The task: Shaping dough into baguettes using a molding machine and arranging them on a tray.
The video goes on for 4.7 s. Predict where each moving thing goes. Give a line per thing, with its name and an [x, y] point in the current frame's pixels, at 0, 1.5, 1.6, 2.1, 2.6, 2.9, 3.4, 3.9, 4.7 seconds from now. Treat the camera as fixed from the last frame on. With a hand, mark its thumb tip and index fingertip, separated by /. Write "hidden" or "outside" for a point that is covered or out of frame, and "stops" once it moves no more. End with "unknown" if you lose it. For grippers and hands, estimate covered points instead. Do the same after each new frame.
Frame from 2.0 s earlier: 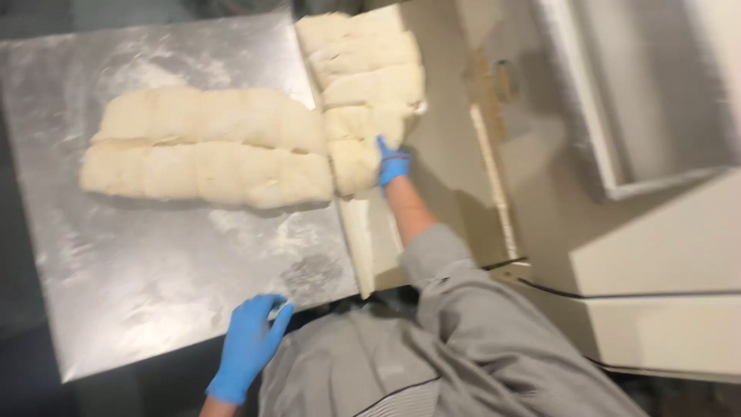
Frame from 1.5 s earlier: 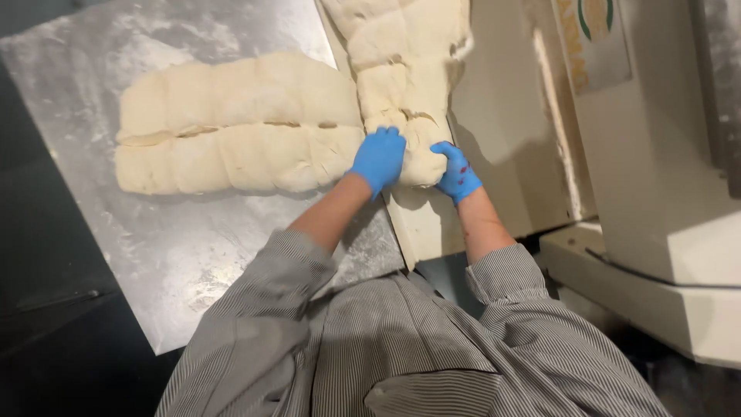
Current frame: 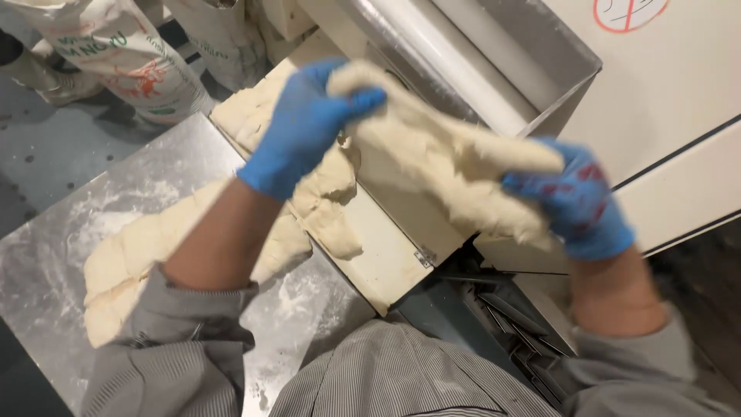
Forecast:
dough piece: [330, 226] [302, 182] [319, 207] [359, 223] [378, 269] [428, 296] [509, 67] outside hidden
left hand: [381, 98]/[381, 82] [222, 305]/[222, 291] [233, 303]/[236, 290] [330, 255]/[347, 250] [369, 249]/[376, 228] [362, 279]/[394, 227] [430, 30]/outside unknown
right hand: [516, 182]/[494, 159] [298, 195]/[301, 186] [322, 201]/[323, 195] [363, 252]/[374, 231] [402, 292]/[394, 254] [457, 301]/[439, 274] [573, 71]/[569, 47] [487, 29]/[499, 1] [325, 145]/[327, 134]

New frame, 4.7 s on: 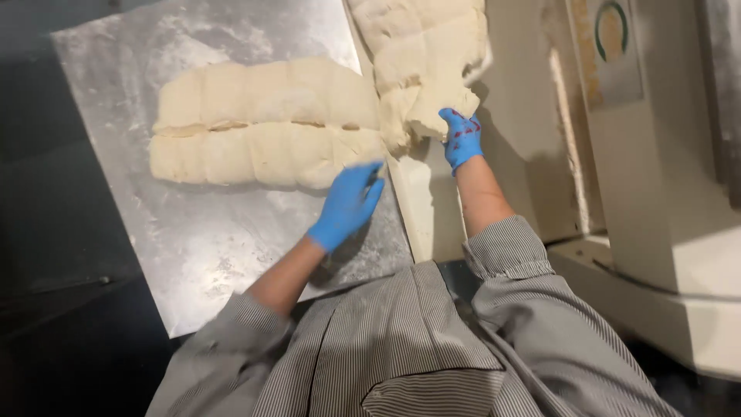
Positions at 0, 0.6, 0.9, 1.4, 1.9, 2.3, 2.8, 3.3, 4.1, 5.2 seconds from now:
dough piece: [442, 104] [508, 244] [508, 257] [495, 344] outside outside outside outside hidden hidden
shaped baguette dough: hidden hidden hidden hidden hidden hidden [549, 264] [549, 264] [509, 203] outside
left hand: [379, 186]/[379, 167] [432, 161]/[429, 138] [514, 285]/[517, 251] [502, 309]/[505, 282] outside outside/[602, 386] outside unknown
right hand: [442, 111]/[450, 97] [508, 263]/[508, 248] [519, 294]/[519, 282] [518, 353]/[526, 327] [548, 412]/[543, 366] outside/[602, 413] outside outside [499, 200]/[489, 187] outside

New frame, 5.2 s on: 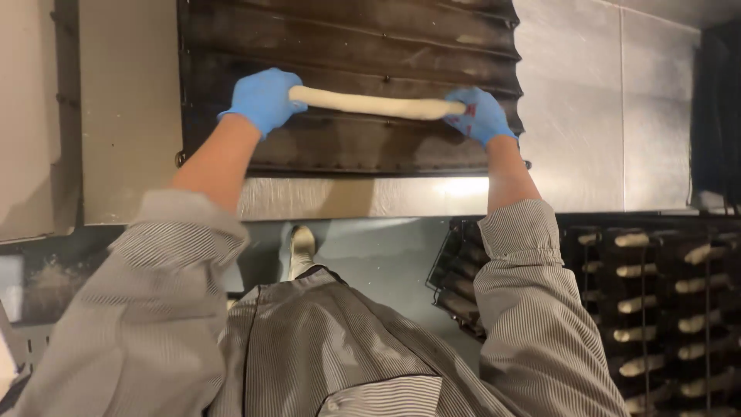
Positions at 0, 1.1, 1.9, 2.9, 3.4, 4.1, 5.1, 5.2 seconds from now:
shaped baguette dough: [376, 105] [319, 39] stops
shaped baguette dough: hidden outside outside outside outside outside [373, 83] [377, 76]
left hand: [298, 104]/[292, 94] outside outside unknown
right hand: [443, 115]/[443, 101] outside outside unknown

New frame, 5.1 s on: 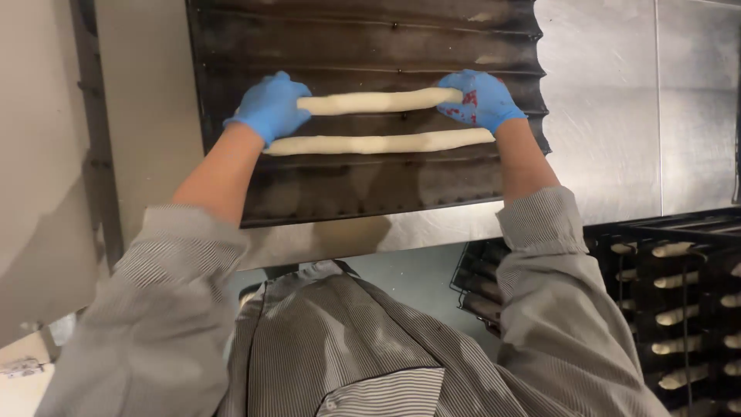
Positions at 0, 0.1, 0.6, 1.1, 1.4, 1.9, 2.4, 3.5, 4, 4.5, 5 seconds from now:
shaped baguette dough: [376, 102] [385, 90] [230, 36] stops
left hand: [301, 116]/[301, 103] [307, 110]/[302, 89] [298, 157]/[284, 134] outside/[9, 414] outside outside outside outside outside unknown
right hand: [440, 109]/[441, 96] [461, 108]/[458, 91] [388, 70]/[389, 54] outside outside outside outside outside outside outside outside

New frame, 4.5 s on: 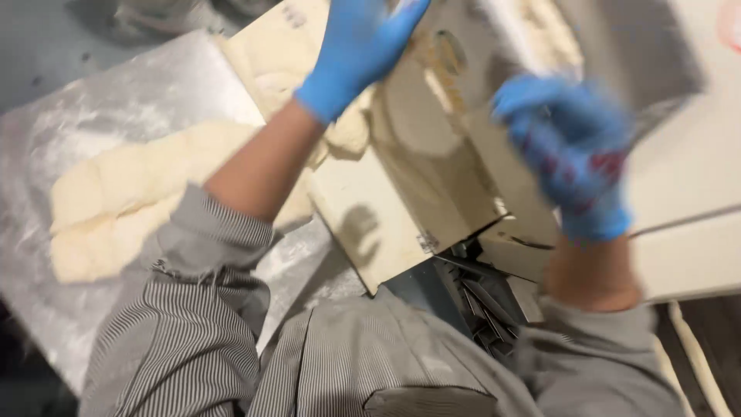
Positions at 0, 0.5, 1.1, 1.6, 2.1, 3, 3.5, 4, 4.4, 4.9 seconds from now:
dough piece: [294, 115] [294, 115] [308, 136] [385, 197] [350, 185] [399, 289] [636, 290] [577, 181] [577, 181] hidden
shaped baguette dough: hidden hidden hidden [355, 75] [355, 75] [355, 75] [355, 75] [385, 153] [399, 191] [446, 325]
right hand: [504, 126]/[495, 118] [333, 55]/[342, 65] [310, 137]/[309, 126] [387, 195]/[381, 175] [372, 208]/[352, 187] [438, 338]/[447, 306] outside/[674, 364] [580, 371]/[613, 329] [387, 224]/[408, 214] [421, 335]/[413, 294]

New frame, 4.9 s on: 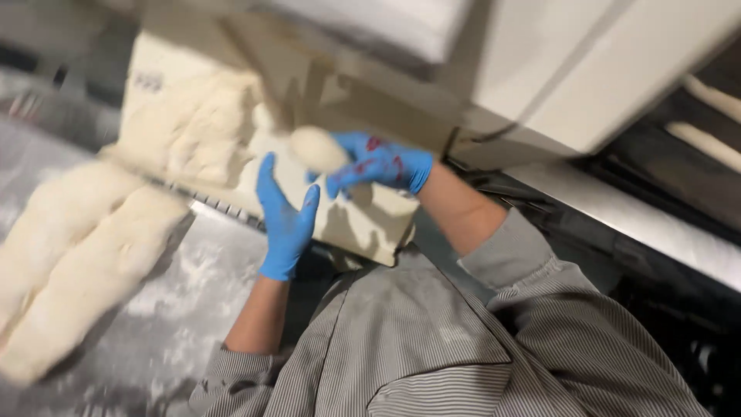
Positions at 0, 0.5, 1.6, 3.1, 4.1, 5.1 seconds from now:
shaped baguette dough: [315, 148] outside outside stops
shaped baguette dough: hidden hidden [284, 186] outside outside hidden
left hand: [316, 189]/[279, 160] [542, 266]/[528, 252] [343, 196]/[320, 193] [633, 297]/[614, 275] [692, 300]/[679, 284] [261, 253]/[222, 254]
right hand: [328, 185]/[308, 161] outside/[719, 233] [627, 273]/[614, 257] outside outside [341, 318]/[339, 313]

